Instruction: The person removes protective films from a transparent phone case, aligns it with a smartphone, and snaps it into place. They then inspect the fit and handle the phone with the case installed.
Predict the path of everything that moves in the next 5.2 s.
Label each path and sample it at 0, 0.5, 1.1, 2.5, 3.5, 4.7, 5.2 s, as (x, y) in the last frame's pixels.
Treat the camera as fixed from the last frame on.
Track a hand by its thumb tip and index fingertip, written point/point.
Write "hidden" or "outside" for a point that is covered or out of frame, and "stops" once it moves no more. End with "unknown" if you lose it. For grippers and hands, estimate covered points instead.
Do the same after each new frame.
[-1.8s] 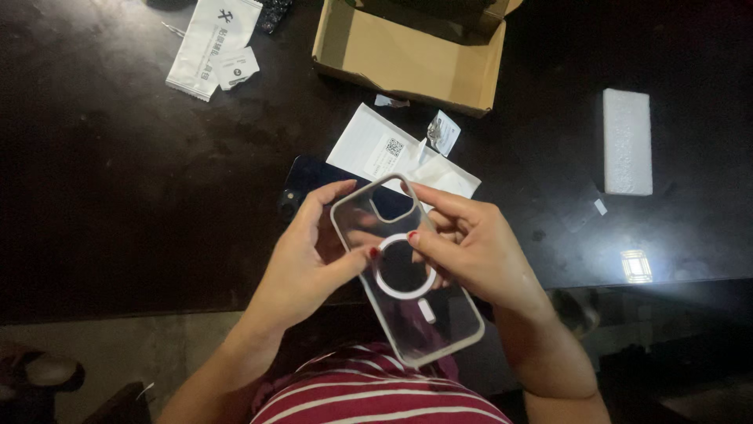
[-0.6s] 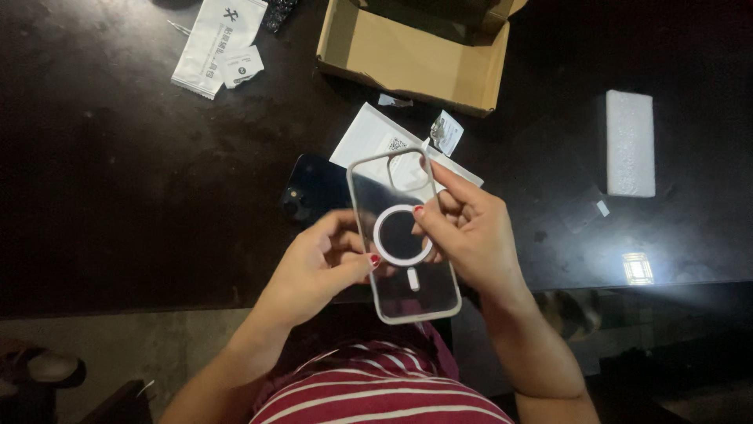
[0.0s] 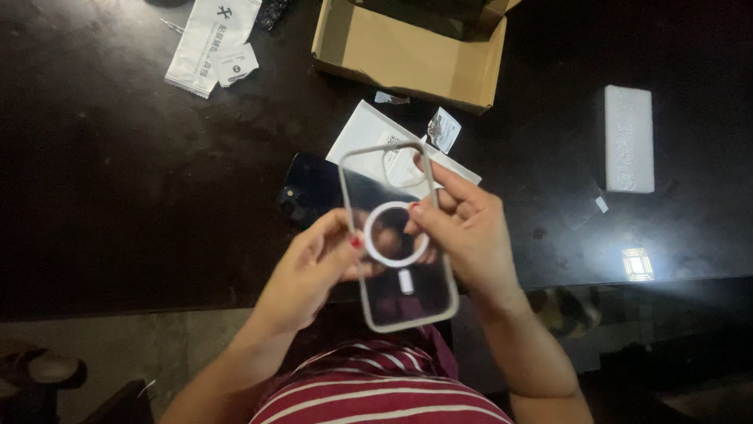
clear phone case with white ring: (398, 236) (356, 217) (361, 221) (360, 219) (356, 215) (368, 252) (375, 222)
left hand: (367, 236)/(378, 221) (279, 189)/(366, 159) (295, 194)/(379, 176) (292, 188)/(381, 168) (280, 198)/(365, 166) (316, 192)/(404, 225) (241, 203)/(371, 181)
right hand: (413, 209)/(416, 159) (390, 258)/(389, 241) (362, 269)/(357, 258) (357, 261)/(352, 248) (352, 259)/(356, 247) (383, 273)/(366, 245) (427, 208)/(426, 202)

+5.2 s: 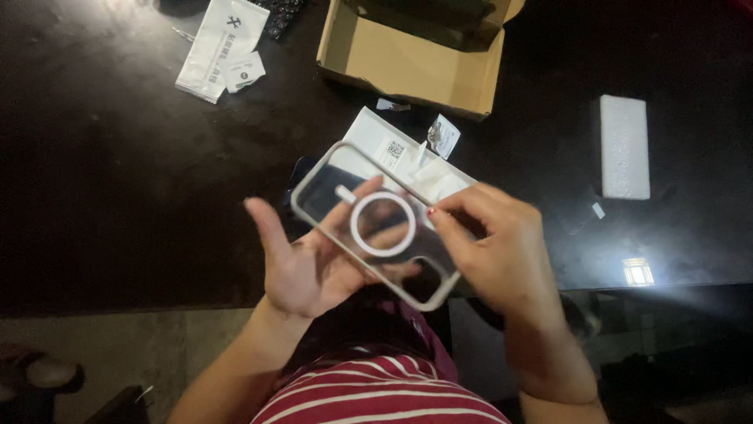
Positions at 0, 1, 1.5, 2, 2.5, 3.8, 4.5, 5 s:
clear phone case with white ring: (384, 225) (350, 238) stops
left hand: (252, 202)/(380, 184) (246, 228)/(328, 164) (251, 219)/(335, 163) stops
right hand: (436, 212)/(435, 206) (394, 238)/(387, 220) (392, 245)/(378, 231) stops

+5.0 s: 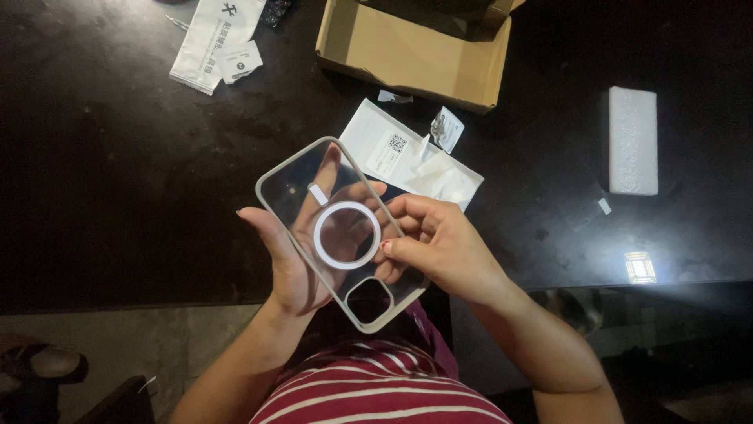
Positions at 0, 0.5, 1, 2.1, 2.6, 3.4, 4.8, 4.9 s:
clear phone case with white ring: (346, 234) (345, 233) (346, 234) (344, 232) (347, 234) (332, 224) (346, 237) (348, 235)
left hand: (242, 212)/(332, 160) (242, 215)/(330, 157) (241, 213)/(335, 157) (238, 209)/(333, 155) (241, 214)/(337, 155) (232, 192)/(332, 145) (269, 161)/(372, 160) (271, 165)/(371, 161)
right hand: (386, 241)/(370, 225) (385, 240)/(372, 226) (385, 242)/(371, 226) (388, 245)/(373, 226) (386, 243)/(373, 227) (387, 245)/(392, 204) (384, 266)/(380, 249) (382, 278)/(383, 257)

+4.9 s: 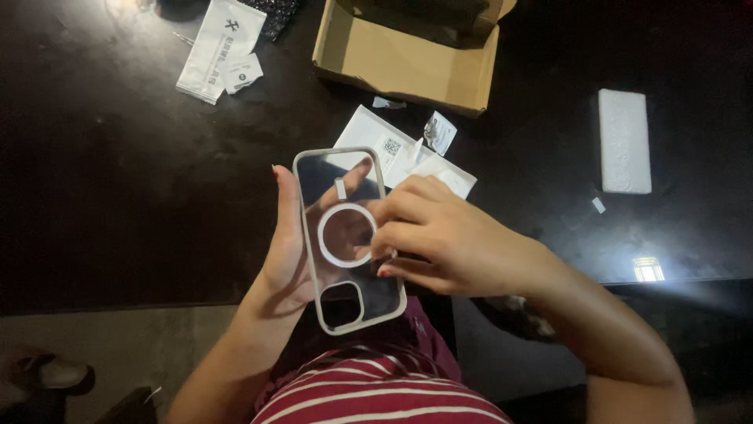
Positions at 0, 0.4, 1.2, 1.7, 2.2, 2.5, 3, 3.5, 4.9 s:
clear phone case with white ring: (349, 239) (359, 244) (358, 247) (356, 243) (356, 245) (355, 247) (364, 223) (359, 222) (357, 224)
left hand: (273, 174)/(369, 168) (294, 174)/(383, 180) (298, 171)/(384, 185) (295, 173)/(380, 181) (301, 168)/(386, 183) (300, 169)/(388, 183) (316, 191)/(379, 186) (305, 175)/(388, 179) (302, 177)/(384, 176)
right hand: (385, 278)/(385, 258) (377, 279)/(380, 269) (381, 288)/(377, 276) (371, 287)/(375, 271) (386, 298)/(383, 287) (373, 300)/(379, 289) (375, 270)/(373, 258) (371, 282)/(377, 274) (386, 309)/(394, 294)

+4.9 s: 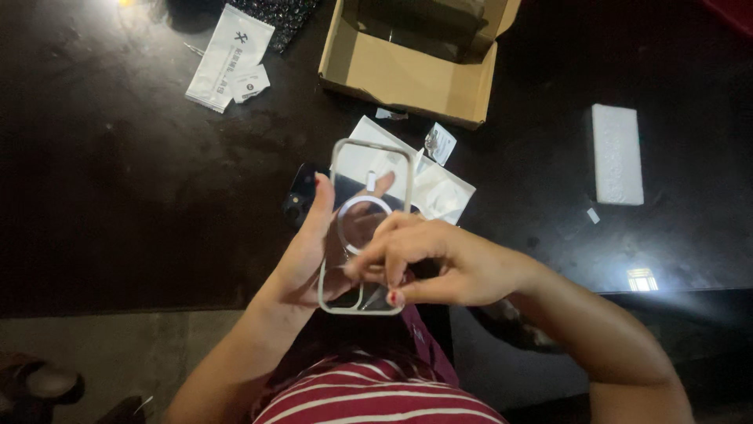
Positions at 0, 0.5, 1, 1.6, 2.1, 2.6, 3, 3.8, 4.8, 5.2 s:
clear phone case with white ring: (366, 226) (368, 222) (363, 225) (369, 247) (389, 218) (332, 227) (339, 242) (327, 242) (347, 221) (337, 219)
clear protective film: hidden hidden hidden hidden hidden (359, 242) (375, 236) (370, 266) (385, 269) (369, 274)
left hand: (314, 179)/(392, 183) (323, 184)/(388, 199) (326, 179)/(394, 185) (340, 190)/(401, 229) (333, 263)/(333, 150) (265, 209)/(351, 170) (293, 215)/(362, 188) (275, 189)/(362, 200) (275, 185)/(368, 166) (263, 179)/(360, 164)
right hand: (393, 310)/(401, 296) (359, 301)/(364, 292) (397, 311)/(376, 297) (403, 256)/(392, 249) (397, 230)/(389, 223) (390, 228)/(381, 243) (390, 218)/(401, 198) (392, 269)/(389, 256) (348, 290)/(381, 199) (363, 278)/(358, 267)

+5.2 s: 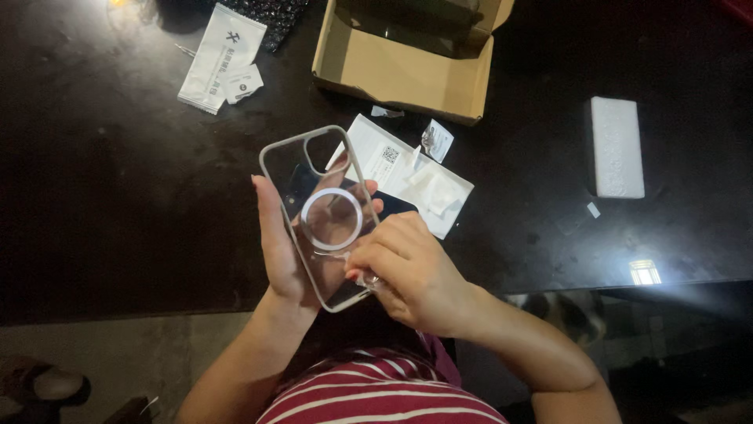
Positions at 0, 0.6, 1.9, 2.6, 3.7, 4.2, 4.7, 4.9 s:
clear phone case with white ring: (329, 219) (342, 222) (330, 205) (342, 216) (347, 199) (340, 176) (356, 185) (362, 189)
clear protective film: (362, 274) (353, 269) (338, 262) (421, 293) (488, 198) (391, 248) (429, 258) (428, 222)
left hand: (252, 182)/(351, 162) (276, 175)/(371, 169) (250, 164)/(354, 148) (271, 162)/(371, 159) (362, 260)/(384, 199) (348, 243)/(347, 180) (354, 240)/(372, 202) (358, 252)/(382, 212)
right hand: (358, 278)/(350, 268) (342, 289)/(345, 257) (340, 274)/(330, 264) (378, 296)/(389, 301) (479, 178)/(467, 186) (376, 260)/(406, 217) (404, 261)/(389, 240) (445, 183)/(427, 196)

